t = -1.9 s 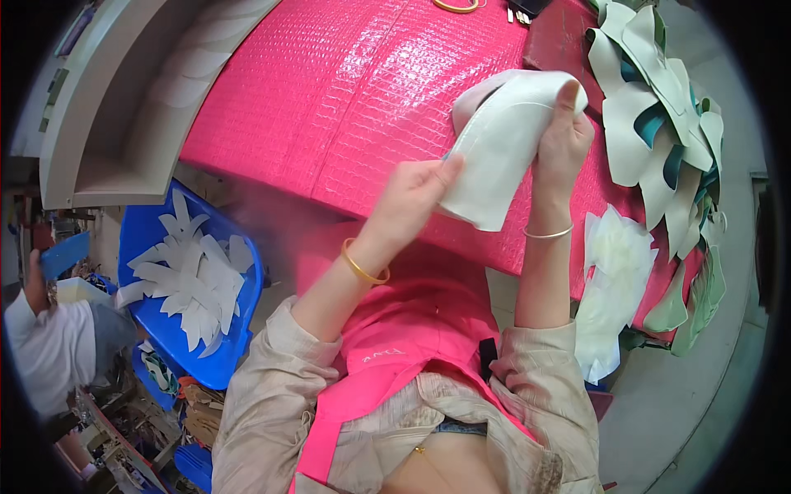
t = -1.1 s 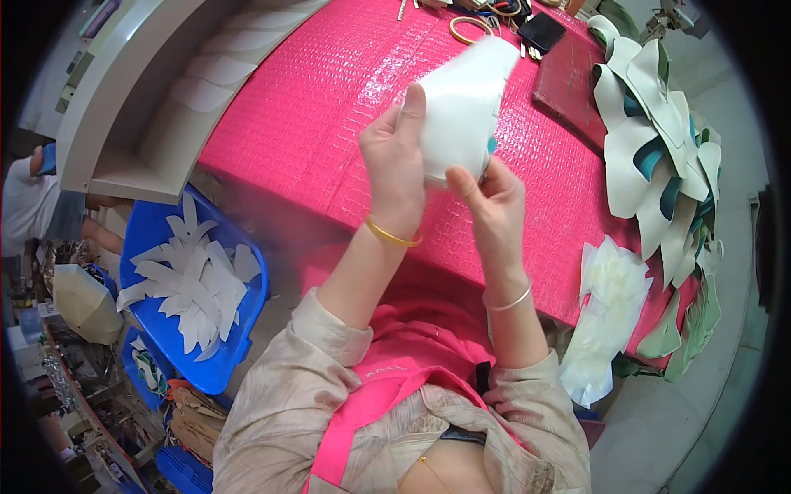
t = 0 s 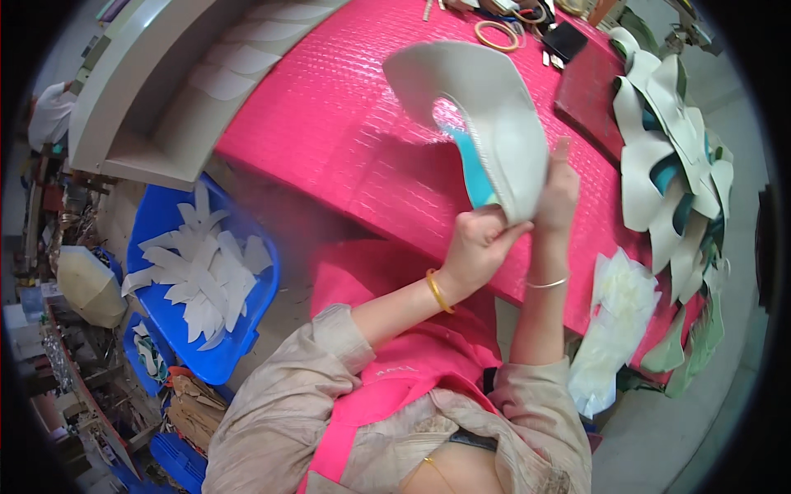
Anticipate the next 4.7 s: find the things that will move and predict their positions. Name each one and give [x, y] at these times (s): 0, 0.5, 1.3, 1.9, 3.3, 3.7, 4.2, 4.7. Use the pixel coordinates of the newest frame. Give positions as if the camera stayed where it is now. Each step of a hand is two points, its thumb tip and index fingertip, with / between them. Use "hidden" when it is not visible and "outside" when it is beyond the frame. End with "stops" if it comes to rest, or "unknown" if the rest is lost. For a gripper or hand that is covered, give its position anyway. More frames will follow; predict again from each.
white and mint shoe upper with teal lining: [494, 123] [543, 135] [457, 99] [429, 133] [518, 144] [514, 139] [522, 144] [504, 148]
left hand: [527, 229]/[528, 216] [526, 183]/[529, 173] [419, 114]/[376, 101] [304, 92]/[368, 44] [482, 192]/[513, 170] [482, 184]/[517, 161] [488, 226]/[501, 174] [476, 211]/[485, 171]
right hand: [563, 142]/[531, 172] [545, 202]/[536, 155] [410, 191]/[409, 168] [476, 126]/[465, 135] [559, 81]/[553, 103] [552, 63]/[545, 84] [546, 56]/[541, 72] [530, 72]/[531, 91]

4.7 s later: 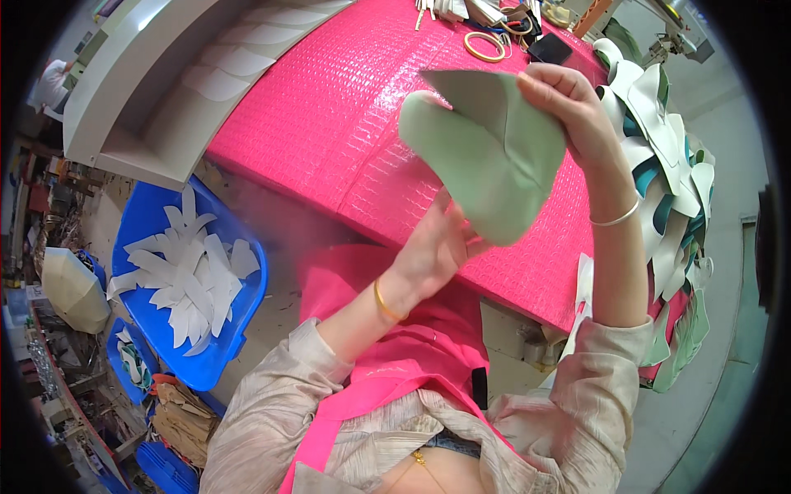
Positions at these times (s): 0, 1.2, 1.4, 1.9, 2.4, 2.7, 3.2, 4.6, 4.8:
white and mint shoe upper with teal lining: [492, 151] [484, 165] [500, 131] [465, 178] [448, 163] [445, 161] [450, 168] [498, 163] [548, 165]
left hand: [466, 210]/[472, 174] [483, 213]/[485, 194] [490, 162]/[495, 152] [454, 224]/[457, 215] [461, 202]/[447, 196] [468, 201]/[462, 194] [468, 237]/[476, 214] [518, 230]/[526, 208] [521, 226]/[518, 222]
right hand: [518, 81]/[518, 98] [534, 209]/[531, 205] [551, 169]/[545, 161] [501, 225]/[499, 224] [487, 208]/[488, 194] [490, 198]/[493, 191] [485, 200]/[488, 191] [525, 170]/[521, 146] [562, 201]/[553, 182]

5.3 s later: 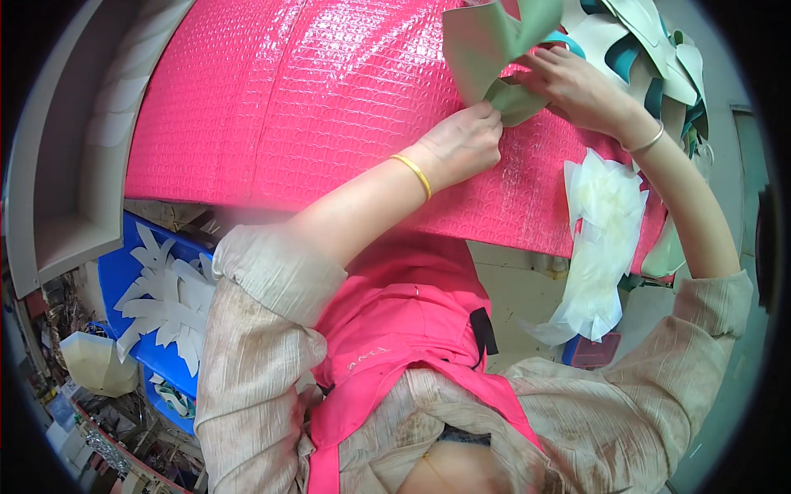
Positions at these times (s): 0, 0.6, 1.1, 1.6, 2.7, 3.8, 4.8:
white and mint shoe upper with teal lining: [501, 56] [515, 55] [446, 72] [421, 76] [428, 88] [410, 85] [415, 90]
left hand: [475, 147]/[470, 145] [476, 150]/[474, 143] [422, 180]/[422, 169] [437, 181]/[437, 148] [386, 196]/[381, 192] [398, 186]/[414, 159] [439, 188]/[439, 153]
right hand: [544, 95]/[525, 79] [542, 130]/[520, 105] [459, 137]/[452, 114] [452, 129]/[454, 109] [473, 144]/[457, 125] [429, 136]/[417, 123] [444, 131]/[438, 124]

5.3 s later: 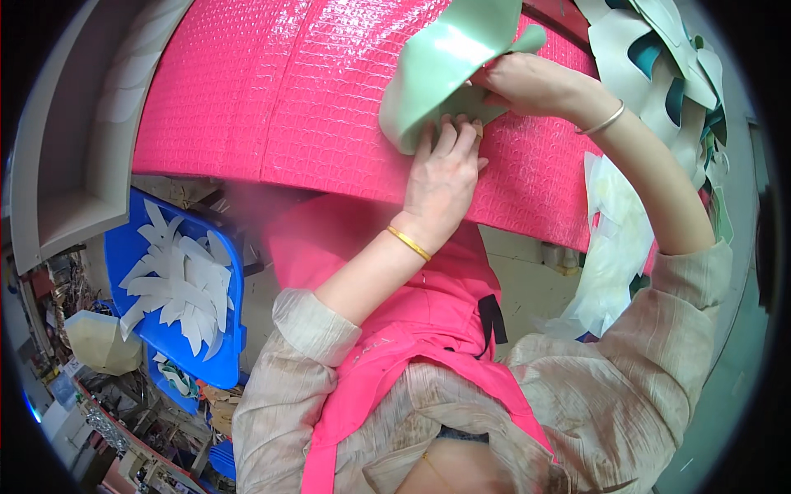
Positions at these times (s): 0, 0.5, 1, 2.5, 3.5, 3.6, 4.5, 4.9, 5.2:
white and mint shoe upper with teal lining: [451, 68] [448, 67] [451, 68] [485, 120] [478, 122] [481, 143] [469, 170] [462, 172] [446, 146]
left hand: [480, 159]/[477, 123] [481, 157]/[476, 120] [495, 148]/[491, 114] [460, 214]/[469, 174] [438, 227]/[456, 214] [413, 261]/[428, 257] [440, 58]/[409, 45] [379, 172]/[386, 153] [378, 146]/[375, 128]
right hand: [492, 101]/[488, 86] [487, 98]/[483, 84] [489, 89]/[489, 83] [541, 202]/[527, 167] [492, 105]/[488, 48] [469, 106]/[476, 62] [519, 133]/[514, 122] [522, 147]/[507, 137] [477, 134]/[469, 126]

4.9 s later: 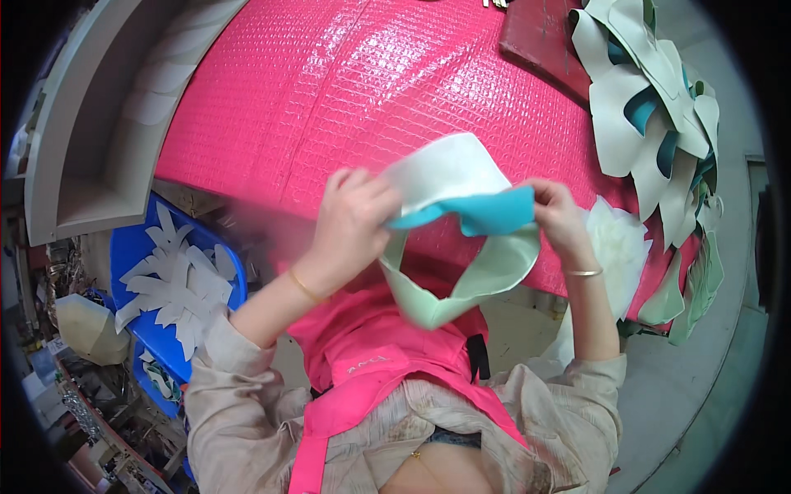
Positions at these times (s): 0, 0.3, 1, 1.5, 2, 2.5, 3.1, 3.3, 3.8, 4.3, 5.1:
white and mint shoe upper with teal lining: [457, 222] [445, 198] [446, 200] [451, 224] [453, 218] [454, 217] [468, 208] [475, 221] [468, 231] [469, 233] [470, 224]
left hand: [384, 217]/[392, 201] [386, 193]/[384, 177] [428, 256]/[424, 233] [423, 246]/[421, 212] [431, 216]/[431, 181] [440, 202]/[445, 170] [479, 325]/[474, 312] [474, 269]/[478, 246] [436, 259]/[440, 228] [448, 237]/[450, 208] [468, 219]/[466, 200]
right hand: [513, 202]/[501, 192] [474, 188]/[467, 180] [450, 130]/[451, 100] [421, 173]/[418, 157] [437, 158]/[430, 139] [451, 155]/[445, 138] [464, 167]/[459, 153] [468, 186]/[454, 170] [453, 192]/[442, 172] [445, 186]/[443, 162] [477, 170]/[474, 155]

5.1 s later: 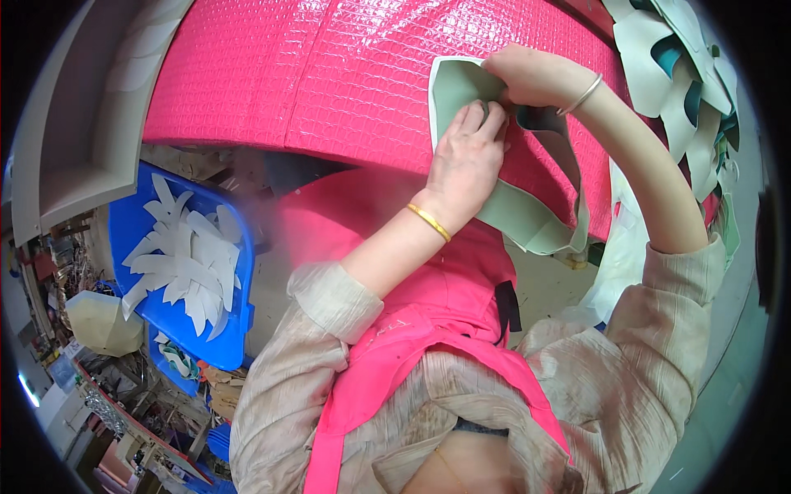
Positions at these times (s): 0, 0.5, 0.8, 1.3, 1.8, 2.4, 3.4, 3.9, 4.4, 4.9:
white and mint shoe upper with teal lining: [504, 154] [519, 140] [513, 152] [508, 161] [502, 152] [508, 153] [512, 149] [512, 144] [503, 155] [502, 149]
left hand: [503, 147]/[501, 126] [507, 140]/[503, 123] [561, 91]/[563, 76] [555, 118]/[552, 100] [483, 158]/[485, 124] [493, 144]/[499, 115] [508, 147]/[517, 120] [520, 161]/[539, 131] [505, 148]/[531, 134] [509, 155]/[535, 138]
right hand: [508, 97]/[504, 81] [550, 121]/[546, 102] [557, 139]/[542, 119] [538, 157]/[533, 128] [522, 106]/[525, 93] [516, 98]/[539, 92] [536, 124]/[545, 99] [575, 151]/[578, 102] [552, 197]/[531, 150] [549, 237]/[534, 192]

